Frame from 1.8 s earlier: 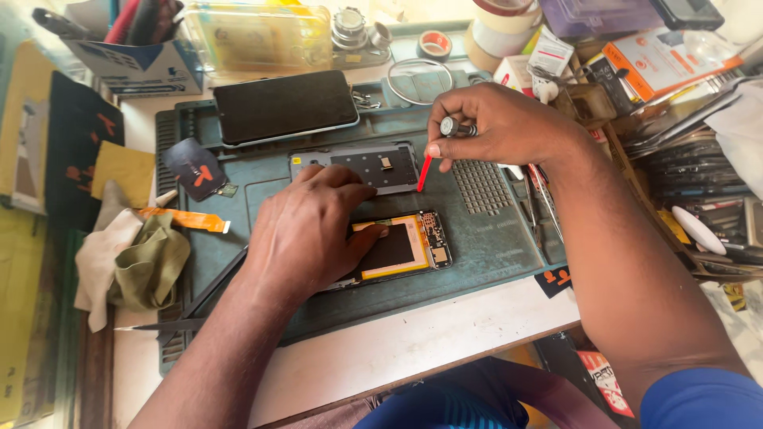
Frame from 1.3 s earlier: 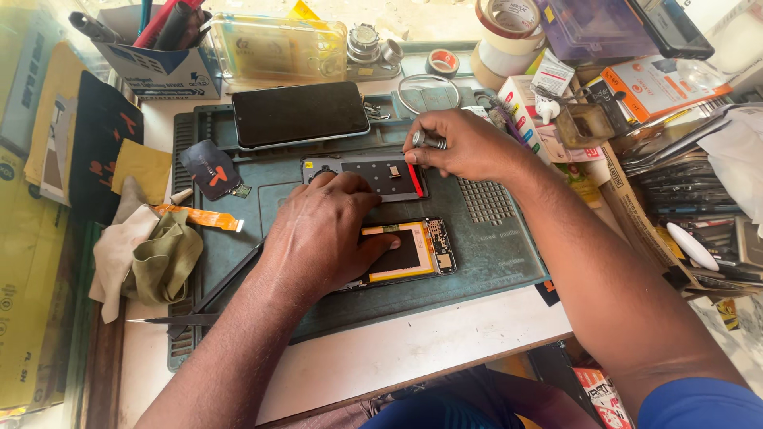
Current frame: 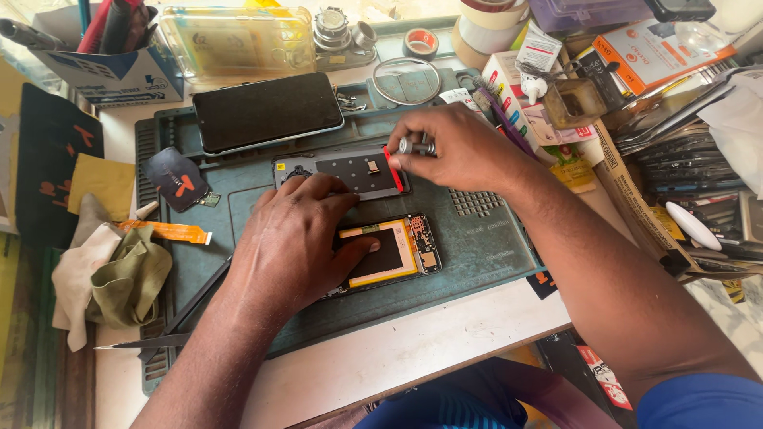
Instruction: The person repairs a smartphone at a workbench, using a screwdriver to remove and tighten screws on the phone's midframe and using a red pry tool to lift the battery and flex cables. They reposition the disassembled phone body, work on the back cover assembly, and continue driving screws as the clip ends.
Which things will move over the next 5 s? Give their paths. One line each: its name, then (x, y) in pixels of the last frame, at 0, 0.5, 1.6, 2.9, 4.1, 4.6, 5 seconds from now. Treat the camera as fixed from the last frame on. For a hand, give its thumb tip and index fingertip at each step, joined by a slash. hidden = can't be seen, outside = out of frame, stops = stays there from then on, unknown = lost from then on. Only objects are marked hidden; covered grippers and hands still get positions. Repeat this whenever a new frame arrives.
silver precision screwdriver: (417, 148) (424, 160) (378, 211) (389, 218) (371, 182) (378, 161) (338, 209)
red plastic strip: (393, 169) (395, 167) (356, 176) stops
opened phone body with battery: (365, 257) (365, 257) (361, 257) (356, 261) (349, 265) stops
left hand: (369, 246)/(349, 206) (339, 219)/(313, 194) (310, 280)/(283, 223) (294, 259)/(305, 242) (214, 256)/(198, 234) (254, 271)/(235, 254) (266, 269)/(252, 253)
right hand: (393, 166)/(395, 149) (415, 169)/(405, 158) (358, 254)/(355, 222) (372, 254)/(363, 226) (348, 206)/(348, 183) (368, 178)/(365, 159) (347, 218)/(333, 155)

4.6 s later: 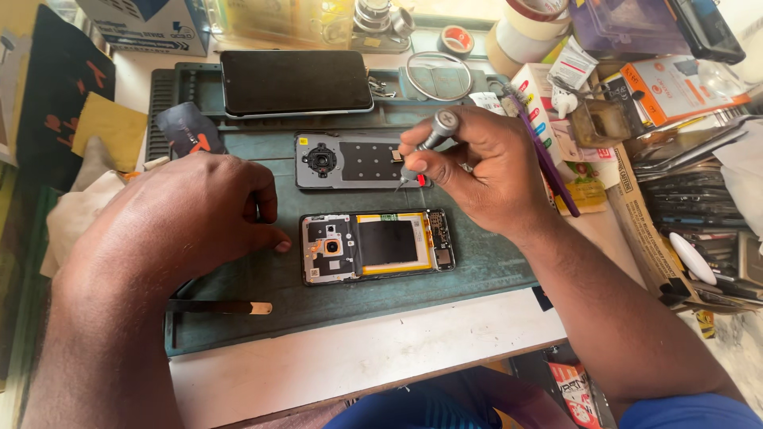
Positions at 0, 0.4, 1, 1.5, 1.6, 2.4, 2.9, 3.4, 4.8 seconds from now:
silver precision screwdriver: (427, 145) (385, 188) (367, 211) (369, 213) (370, 213) (357, 235) (369, 218) (366, 220) (360, 222)
left hand: (274, 243)/(256, 222) (288, 242)/(275, 224) (290, 259)/(275, 236) (291, 260)/(274, 238) (291, 259)/(274, 237) (291, 253)/(277, 233) (293, 255)/(279, 235) (295, 254)/(278, 234) (287, 252)/(273, 232)
right hand: (414, 162)/(412, 142) (393, 199)/(389, 130) (367, 221)/(354, 168) (371, 221)/(358, 172) (370, 223)/(358, 173) (355, 253)/(331, 209) (393, 208)/(344, 180) (402, 212)/(341, 186) (389, 211)/(331, 188)

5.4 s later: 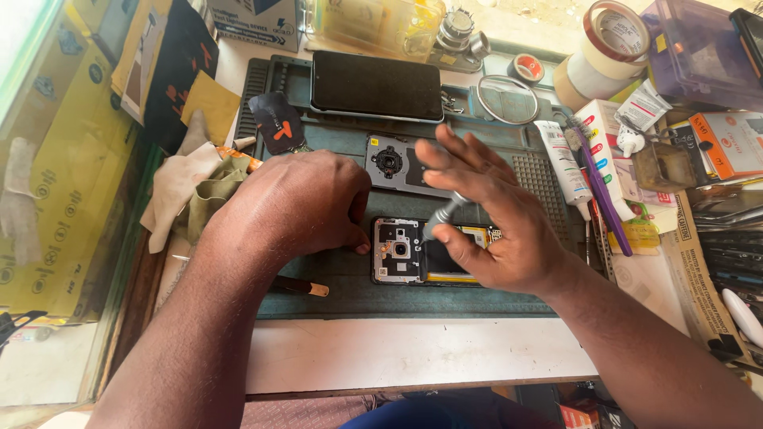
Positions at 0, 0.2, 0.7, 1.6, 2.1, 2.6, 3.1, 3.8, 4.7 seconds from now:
silver precision screwdriver: (441, 217) (447, 219) (441, 215) (443, 212) (492, 149) (499, 134) (489, 138) (447, 192) (442, 196)
left hand: (359, 248)/(346, 225) (350, 228)/(337, 204) (349, 195)/(330, 174) (351, 224)/(341, 203) (352, 221)/(343, 203) (352, 213)/(343, 179) (350, 215)/(338, 189) (352, 218)/(345, 186) (358, 227)/(337, 199)
right hand: (442, 225)/(431, 181) (443, 231)/(433, 182) (443, 232)/(429, 184) (441, 237)/(434, 164) (480, 162)/(496, 110) (492, 137)/(497, 125) (479, 143)/(484, 129) (433, 212)/(442, 159) (440, 212)/(426, 162)

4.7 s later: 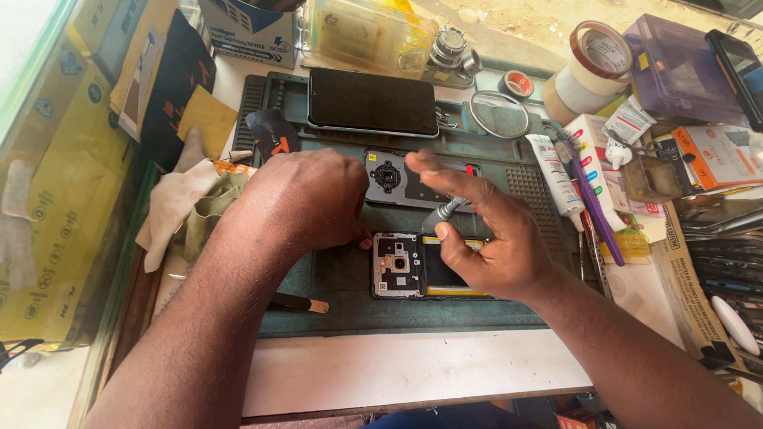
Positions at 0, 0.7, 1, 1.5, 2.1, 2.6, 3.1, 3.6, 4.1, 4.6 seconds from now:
silver precision screwdriver: (444, 212) (444, 207) (444, 211) (444, 209) (445, 205) (445, 204) (448, 205) (457, 192) (448, 200) (447, 202)
left hand: (359, 243)/(337, 214) (361, 239)/(345, 209) (360, 239)/(342, 209) (360, 239)/(341, 209) (359, 238)/(341, 208) (359, 239)/(341, 209) (360, 239)/(342, 206) (356, 235)/(346, 204) stops
right hand: (441, 227)/(428, 179) (461, 214)/(428, 159) (469, 220)/(428, 166) (471, 215)/(431, 165) (444, 219)/(436, 164) (450, 212)/(434, 161) (429, 233)/(441, 161) (452, 208)/(469, 132) (443, 219)/(450, 148) (442, 222)/(447, 153)

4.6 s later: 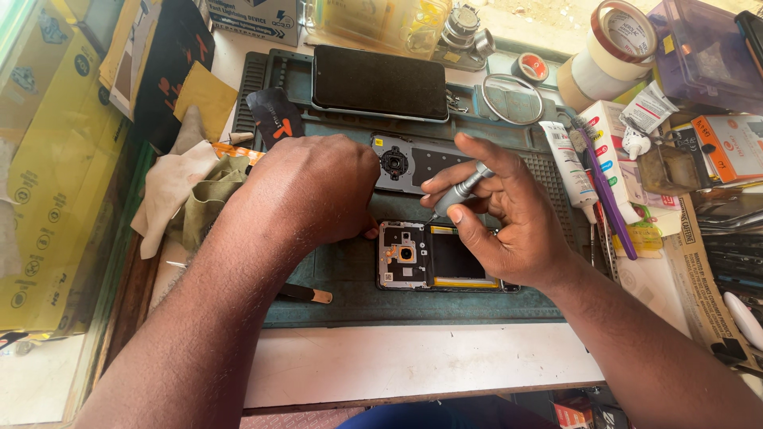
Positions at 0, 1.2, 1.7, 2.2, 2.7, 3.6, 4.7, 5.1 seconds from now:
left hand: (367, 226)/(353, 188) (364, 224)/(352, 192) (360, 221)/(347, 198) (362, 223)/(347, 199) (363, 225)/(348, 198) (366, 226)/(348, 197) (384, 249)/(350, 202) (381, 251)/(351, 211)
right hand: (454, 212)/(462, 138) (438, 223)/(451, 162) (442, 225)/(447, 163) (447, 215)/(451, 154) (449, 214)/(448, 158) (450, 214)/(464, 131) (448, 217)/(473, 137) (441, 219)/(459, 151)

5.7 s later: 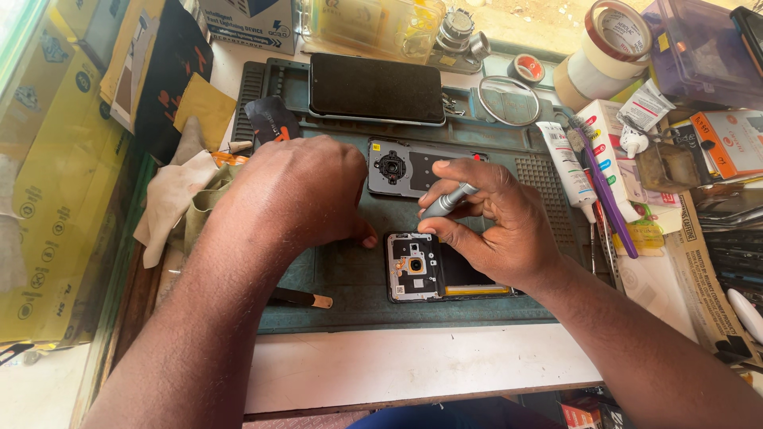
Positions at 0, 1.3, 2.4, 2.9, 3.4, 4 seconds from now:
silver precision screwdriver: (446, 204) (435, 204) (437, 182) (436, 187) (437, 190) (430, 190)
left hand: (365, 244)/(337, 205) (362, 246)/(346, 193) (369, 229)/(347, 192) stops
right hand: (429, 226)/(443, 165) (453, 206)/(413, 175) (438, 202)/(429, 146) (446, 196)/(423, 153) stops

